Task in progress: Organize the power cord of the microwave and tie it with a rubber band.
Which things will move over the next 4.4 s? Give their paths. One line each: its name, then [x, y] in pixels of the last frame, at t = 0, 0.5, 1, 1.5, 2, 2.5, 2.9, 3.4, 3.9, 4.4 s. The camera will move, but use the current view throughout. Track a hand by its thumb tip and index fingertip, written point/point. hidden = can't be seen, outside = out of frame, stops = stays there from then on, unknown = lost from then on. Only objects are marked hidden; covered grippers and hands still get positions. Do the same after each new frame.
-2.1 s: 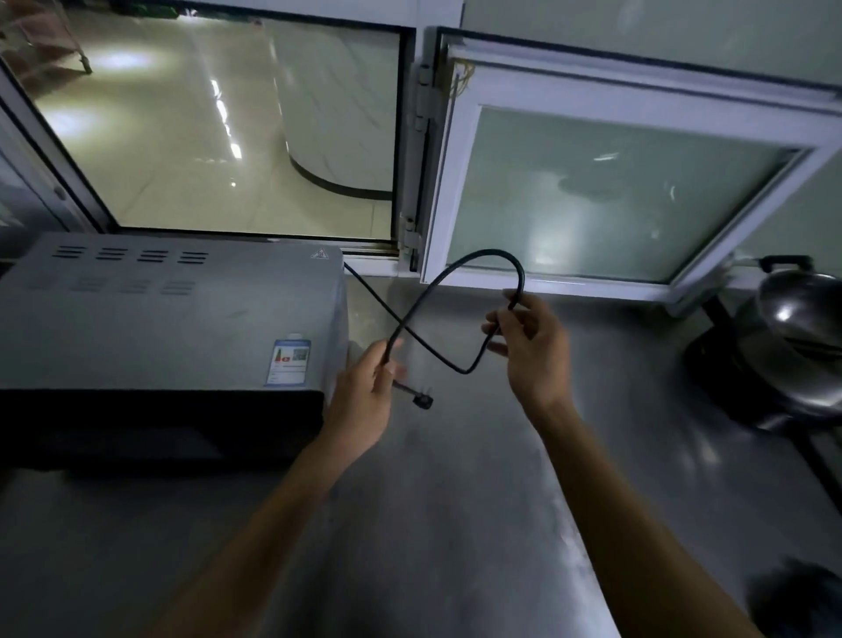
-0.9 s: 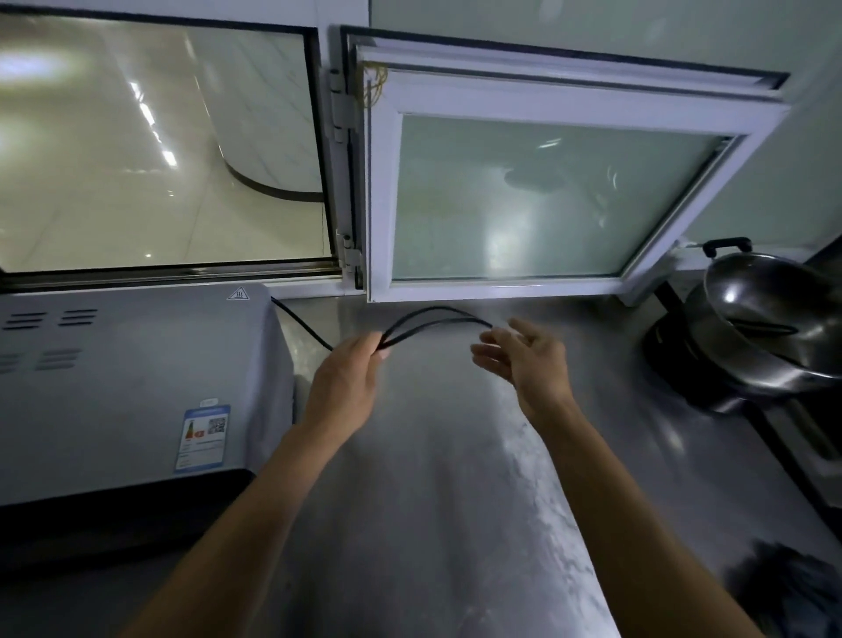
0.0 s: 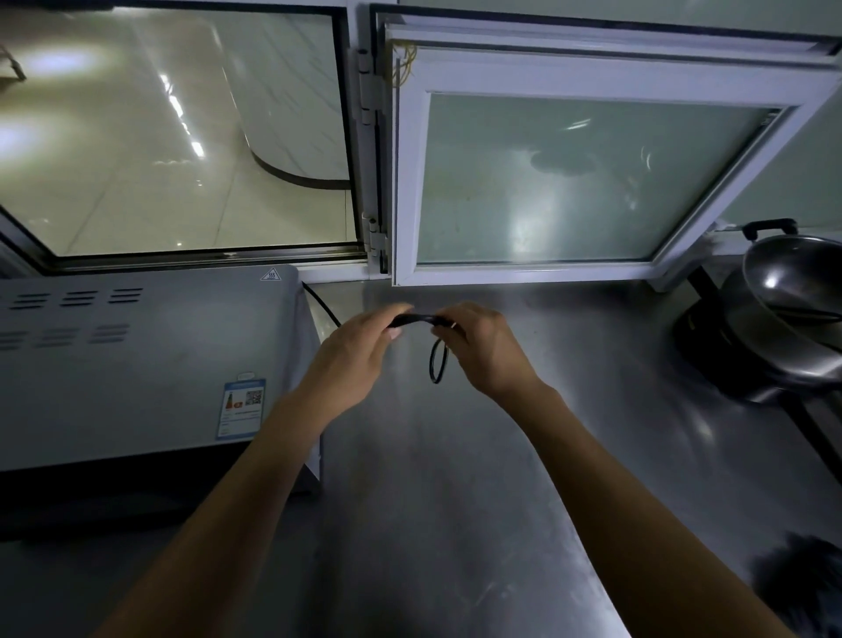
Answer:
black power cord: [418, 322] [406, 321] [404, 308] [400, 305] [399, 310] [396, 314] [384, 279] [370, 207] [350, 158] [353, 175]
left hand: [395, 328]/[407, 307] [393, 339]/[386, 306] [407, 343]/[399, 331] [397, 334]/[399, 337] [387, 336]/[395, 349] [382, 333]/[393, 354] [374, 303]/[388, 320] [366, 229]/[383, 251] [349, 176]/[368, 201] [350, 193]/[366, 220]
right hand: [438, 326]/[436, 323] [450, 302]/[443, 307] [436, 290]/[429, 303] [427, 290]/[418, 301] [428, 296]/[421, 284] [424, 293]/[420, 284] [418, 269]/[415, 250] [422, 160]/[423, 146] [410, 53]/[412, 61] [412, 47]/[410, 62]

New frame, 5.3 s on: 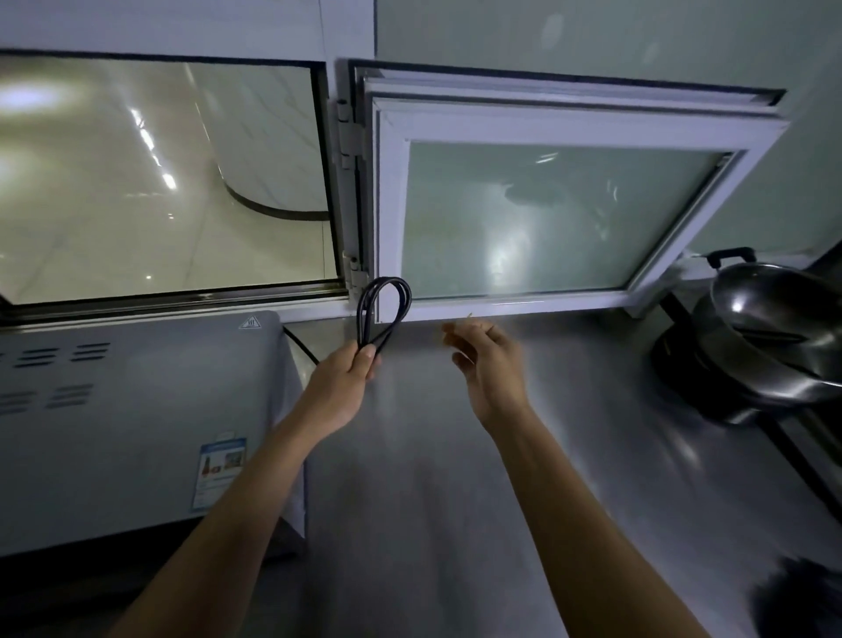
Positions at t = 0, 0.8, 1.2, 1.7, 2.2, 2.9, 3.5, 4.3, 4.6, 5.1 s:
black power cord: [374, 329] [374, 348] [377, 347] [377, 346] [377, 347] [377, 348] stops
yellow rubber band: [457, 328] [448, 346] [445, 359] [434, 387] [432, 396] [430, 408] [417, 417] [427, 380] [429, 381] [435, 347]
left hand: [366, 345]/[371, 370] [366, 364]/[370, 389] [369, 364]/[376, 386] [369, 365]/[375, 387] [369, 365]/[373, 389] stops
right hand: [457, 329]/[459, 330] [448, 352]/[450, 352] [440, 364]/[445, 364] [430, 387]/[436, 377] [420, 403]/[430, 391] [430, 405]/[432, 407] [431, 410]/[429, 415] [436, 381]/[424, 385] [443, 375]/[425, 374] [432, 363]/[439, 337]

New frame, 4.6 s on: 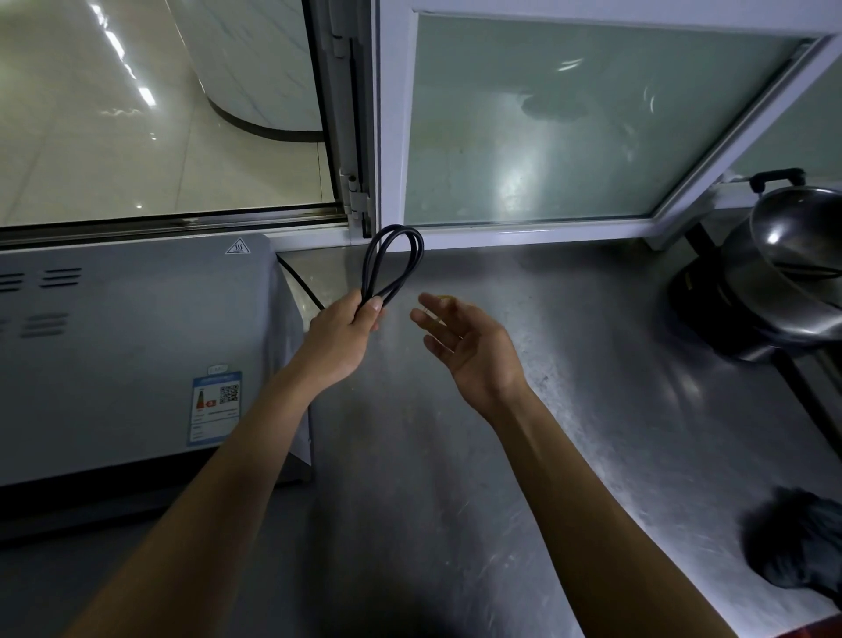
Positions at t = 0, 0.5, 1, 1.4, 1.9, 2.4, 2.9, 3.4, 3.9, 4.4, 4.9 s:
black power cord: [382, 278] [384, 283] [408, 290] [401, 284] [387, 261] [374, 265] [380, 273] [379, 272] [376, 267] [389, 276] [400, 292]
yellow rubber band: [438, 313] [445, 276] [416, 260] [410, 273] [393, 296] [388, 303] [374, 309] [375, 314] [391, 316] [396, 297] [407, 299]
left hand: [373, 297]/[380, 317] [377, 301]/[378, 323] [386, 304]/[377, 319] [385, 298]/[374, 313] [377, 276]/[386, 286] [367, 281]/[358, 306] [374, 288]/[382, 304] [373, 285]/[381, 303] [369, 279]/[381, 296] [380, 294]/[383, 312] [389, 307]/[394, 318]
right hand: [454, 307]/[434, 305] [442, 293]/[450, 264] [406, 282]/[427, 229] [403, 274]/[413, 259] [396, 278]/[385, 285] [416, 325]/[404, 336] [397, 324]/[377, 334] [378, 356]/[368, 348] [430, 301]/[407, 275] [453, 281]/[429, 285] [445, 262]/[425, 270]

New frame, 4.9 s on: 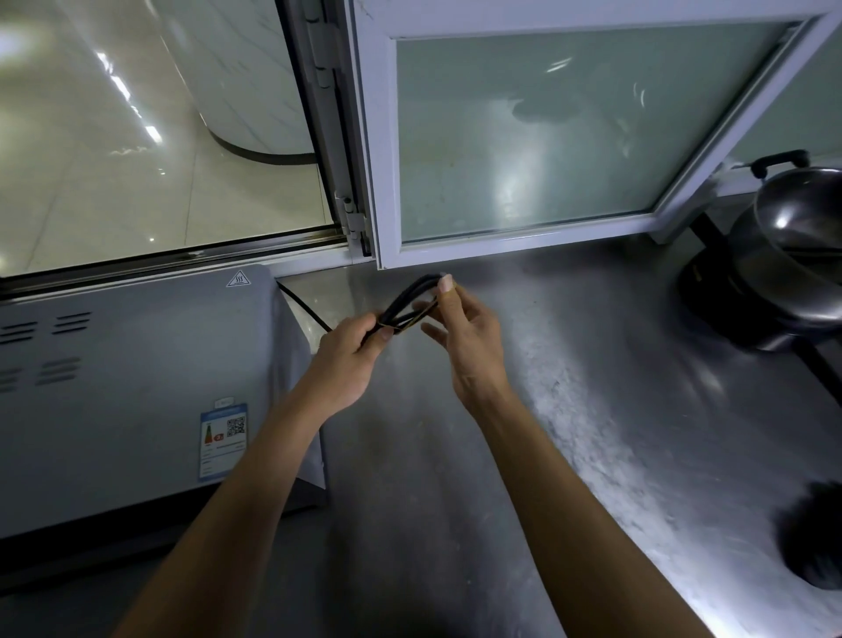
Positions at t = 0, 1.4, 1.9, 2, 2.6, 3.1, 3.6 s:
black power cord: [399, 312] [406, 355] [407, 351] [410, 351] [417, 347] [411, 351] [391, 334]
yellow rubber band: [405, 318] [421, 349] [401, 354] [403, 354] [409, 348] [404, 350] [388, 333]
left hand: [389, 327]/[395, 337] [408, 359]/[404, 353] [401, 355]/[392, 355] [406, 356]/[394, 353] [404, 358]/[400, 349] [393, 364]/[400, 348] [379, 346]/[384, 328]
right hand: [439, 280]/[422, 287] [415, 327]/[427, 345] [433, 322]/[431, 338] [436, 334]/[433, 341] [443, 356]/[444, 349] [444, 375]/[443, 367] [424, 356]/[426, 326]

